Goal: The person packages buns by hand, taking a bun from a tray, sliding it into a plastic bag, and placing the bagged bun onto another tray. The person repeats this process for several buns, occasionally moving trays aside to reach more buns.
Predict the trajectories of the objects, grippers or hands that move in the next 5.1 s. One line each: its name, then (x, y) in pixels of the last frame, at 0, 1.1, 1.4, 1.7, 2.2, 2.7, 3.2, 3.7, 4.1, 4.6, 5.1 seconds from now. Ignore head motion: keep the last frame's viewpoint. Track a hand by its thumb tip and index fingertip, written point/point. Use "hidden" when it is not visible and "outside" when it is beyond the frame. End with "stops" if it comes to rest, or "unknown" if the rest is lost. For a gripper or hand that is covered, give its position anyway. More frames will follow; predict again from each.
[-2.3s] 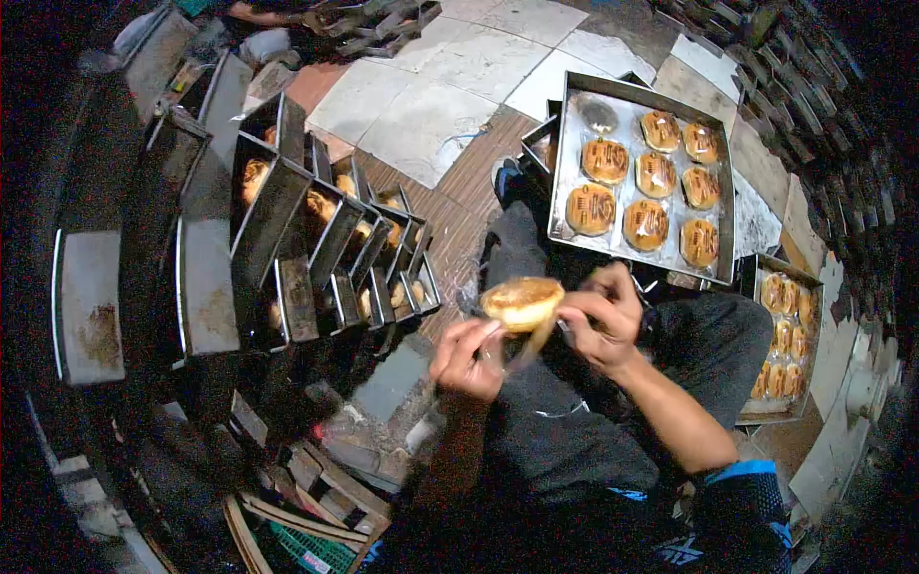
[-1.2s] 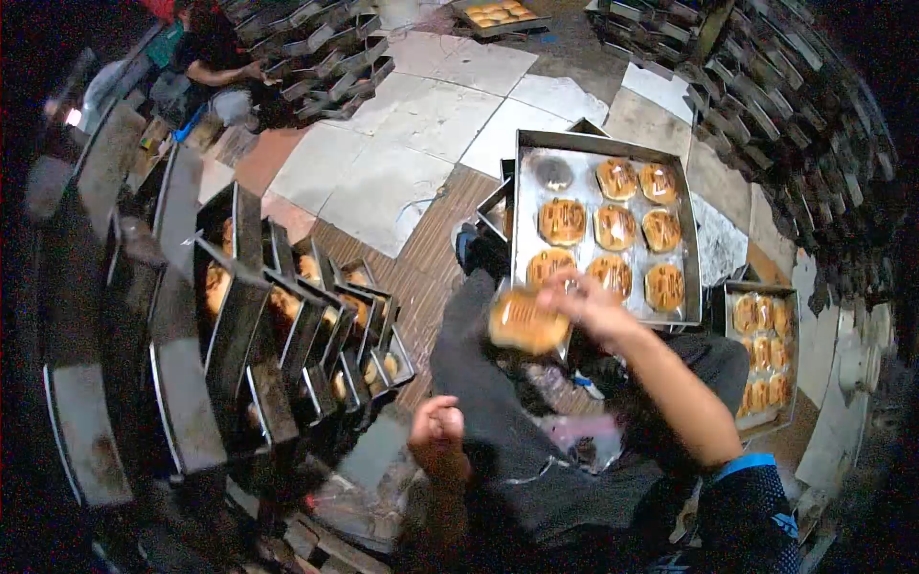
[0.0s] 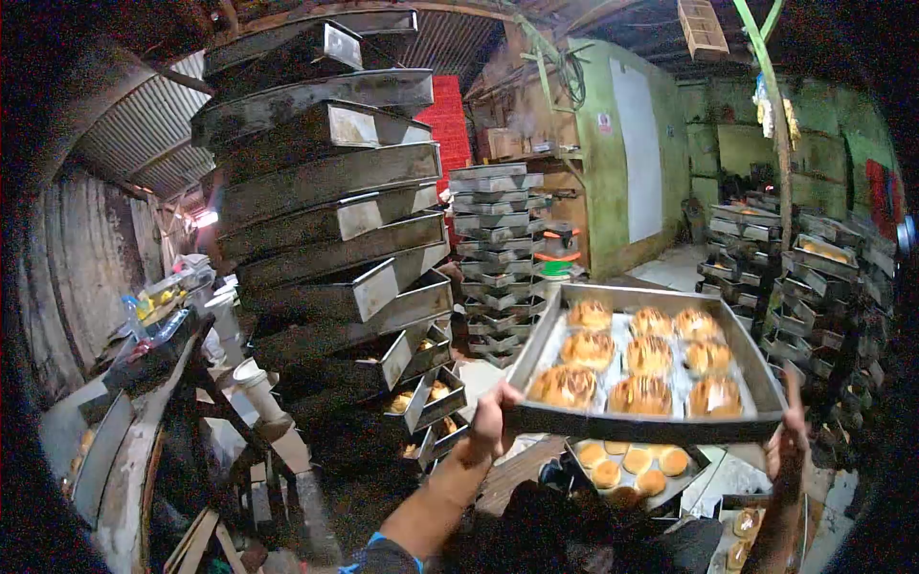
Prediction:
metal tray of bagged buns: (646, 362) hidden hidden (213, 52) hidden hidden hidden hidden hidden hidden hidden
round golden bun: hidden (624, 496) (624, 496) (624, 496) (624, 496) (624, 496) (624, 496) (624, 496) (624, 496) (625, 491) (579, 474)
clear printed plastic bag: hidden hidden hidden hidden hidden hidden (597, 538) (618, 500) (549, 461) (558, 475) (578, 464)

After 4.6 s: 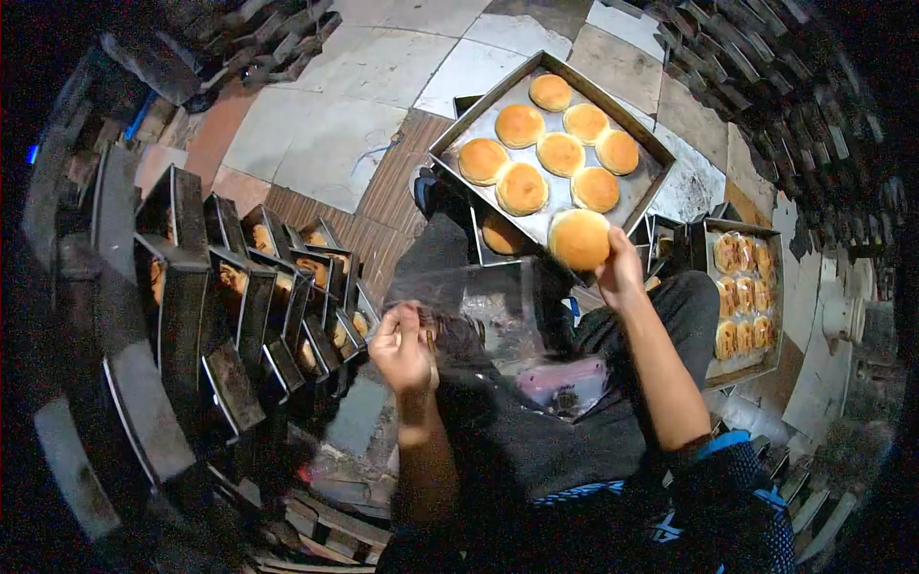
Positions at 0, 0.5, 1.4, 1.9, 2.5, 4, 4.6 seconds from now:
round golden bun: (580, 240) (540, 382) (517, 377) (475, 391) (468, 368) (574, 237) (574, 237)
clear printed plastic bag: (474, 313) (489, 338) (512, 350) (476, 374) (468, 364) (574, 237) (574, 237)
clear printed plastic bag: hidden hidden hidden hidden hidden (604, 358) (510, 335)
left hand: (406, 307)/(412, 304) (534, 454)/(565, 367) (471, 422)/(521, 384) (431, 454)/(427, 452) (420, 419)/(416, 418) (558, 355)/(554, 341) (424, 316)/(426, 315)
right hand: (608, 230)/(591, 226) (570, 479)/(567, 464) (577, 477)/(587, 472) (547, 413)/(551, 409) (518, 356)/(523, 372) (671, 345)/(671, 339) (597, 161)/(606, 173)

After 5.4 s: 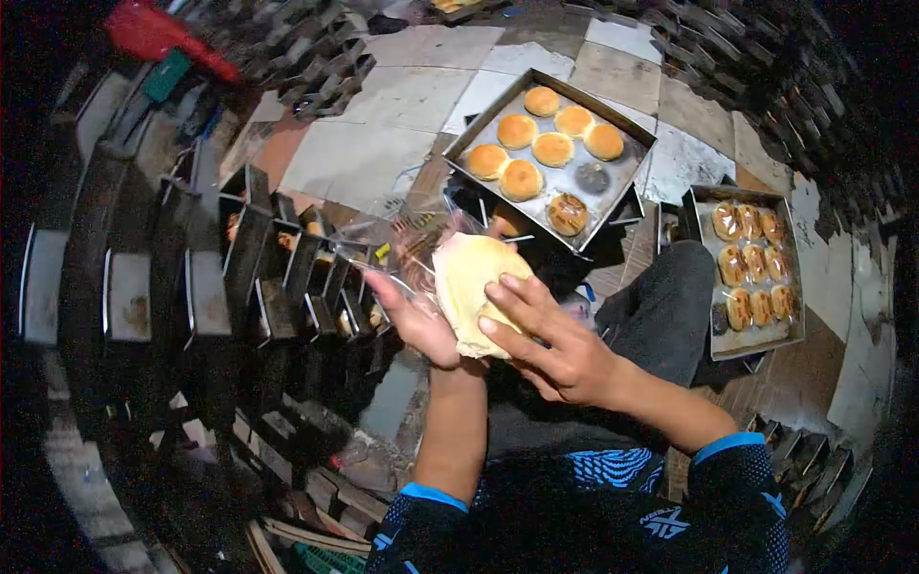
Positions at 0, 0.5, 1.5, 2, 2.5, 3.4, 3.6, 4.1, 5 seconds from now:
round golden bun: (484, 293) (462, 321) (421, 250) (444, 268) (472, 325) (480, 349) (455, 328) (592, 175) (592, 175)
clear printed plastic bag: (424, 258) (386, 237) (431, 259) (449, 277) (476, 330) (481, 351) (456, 329) (592, 175) (592, 175)
left hand: (377, 281)/(450, 224) (374, 414)/(390, 267) (376, 263)/(425, 221) (398, 269)/(451, 242) (415, 322)/(407, 316) (440, 394)/(428, 375) (408, 318)/(405, 315) (538, 296)/(531, 283) (473, 260)/(473, 258)
right hand: (520, 359)/(486, 324) (513, 389)/(466, 380) (517, 366)/(493, 340) (534, 346)/(529, 329) (510, 282)/(508, 264) (510, 321)/(520, 334) (469, 312)/(459, 281) (609, 183)/(618, 187) (586, 244)/(586, 243)

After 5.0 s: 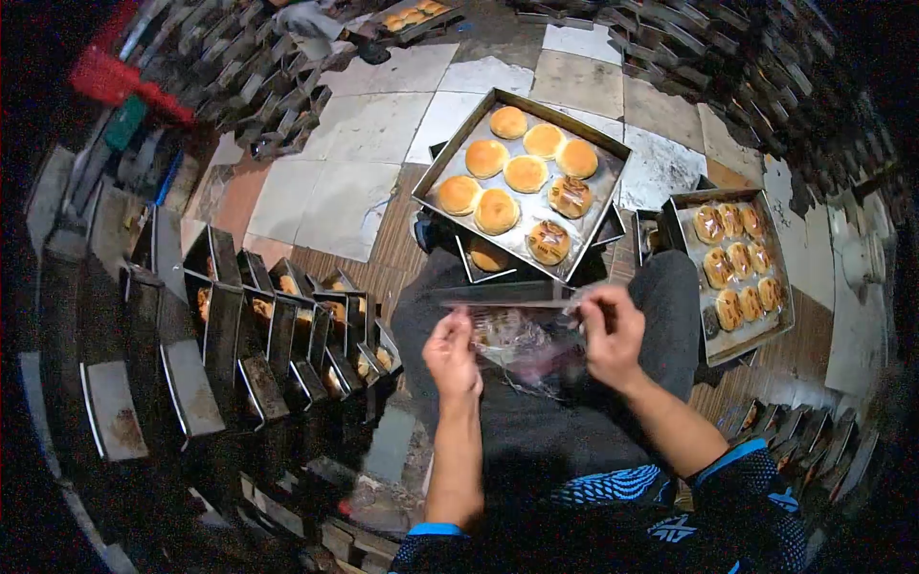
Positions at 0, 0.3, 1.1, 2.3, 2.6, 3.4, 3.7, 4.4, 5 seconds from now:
round golden bun: (497, 211) (497, 211) (526, 214) (426, 359) (403, 351) (436, 346) (433, 324) (440, 358) (505, 217)
clear printed plastic bag: (517, 309) (473, 354) (476, 319) (435, 351) (410, 348) (444, 348) (440, 324) (439, 359) (505, 217)
left hand: (463, 319)/(463, 316) (392, 330)/(395, 327) (396, 314)/(402, 311) (385, 403)/(416, 348) (372, 378)/(401, 333) (397, 376)/(392, 367) (383, 347)/(380, 349) (369, 353)/(377, 353) (540, 375)/(542, 352)
right hand: (584, 298)/(584, 296) (514, 211)/(507, 220) (550, 200)/(533, 195) (529, 481)/(511, 469) (557, 515)/(552, 502) (466, 333)/(468, 328) (430, 288)/(438, 292) (442, 364)/(426, 323) (553, 361)/(548, 344)

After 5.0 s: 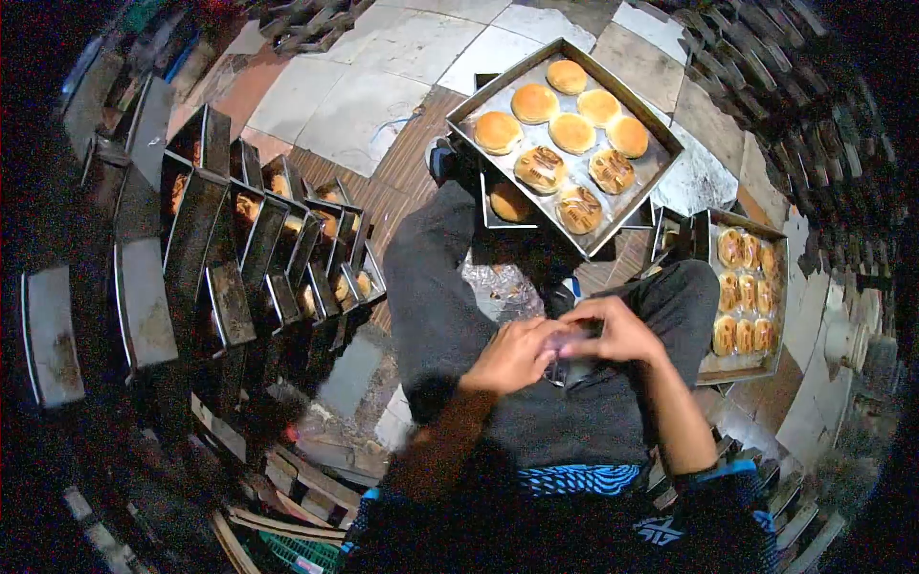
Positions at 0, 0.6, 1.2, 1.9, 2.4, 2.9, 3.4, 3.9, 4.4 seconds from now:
round golden bun: (497, 132) (497, 132) (497, 132) (508, 145) (545, 266) (547, 336) (555, 404) (469, 303) (457, 298)
clear printed plastic bag: hidden (553, 336) (518, 278) (510, 314) (478, 261) (465, 286) (453, 281) (446, 267) (444, 278)
left hand: (551, 351)/(560, 327) (557, 334)/(554, 324) (463, 263)/(465, 257) (400, 251)/(405, 249) (449, 256)/(450, 248) (441, 327)/(436, 312) outside/(507, 437) (439, 462)/(517, 357) (410, 383)/(483, 328)
right hand: (570, 341)/(568, 320) (592, 346)/(593, 328) (601, 266)/(599, 258) (517, 151)/(500, 135) (576, 307)/(566, 255) (614, 387)/(586, 339) (604, 505)/(614, 532) (593, 498)/(571, 497) (577, 428)/(587, 410)

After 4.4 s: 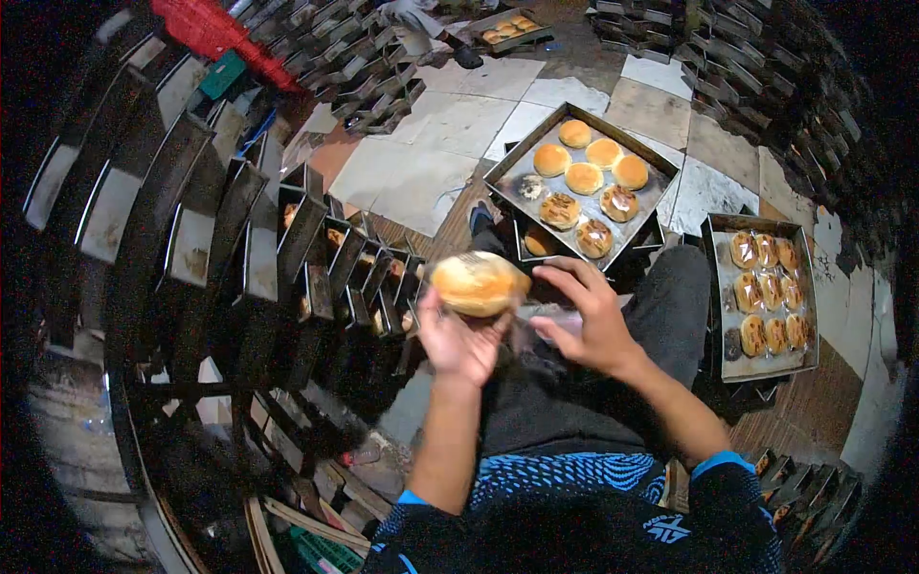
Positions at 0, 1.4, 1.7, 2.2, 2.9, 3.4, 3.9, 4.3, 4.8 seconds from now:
round golden bun: (478, 284) (496, 350) (475, 321) (524, 179) stops
clear printed plastic bag: (478, 287) (498, 353) (474, 324) (524, 179) stops
clear printed plastic bag: hidden hidden hidden hidden (519, 255) (497, 267) (495, 249) (499, 234) (472, 238)
left hand: (425, 291)/(473, 266) (448, 357)/(446, 354) (421, 287)/(423, 290) (551, 315)/(552, 310) (487, 260)/(489, 259) (439, 272)/(447, 268) (445, 255)/(449, 254) (458, 244)/(462, 247) (452, 237)/(454, 242)
right hand: (538, 329)/(539, 308) (524, 323)/(530, 333) (468, 305)/(460, 274) (553, 222)/(560, 227) (564, 238)/(562, 233) (540, 144)/(552, 143) (562, 133)/(564, 132) (542, 159)/(541, 152) (554, 140)/(555, 133)

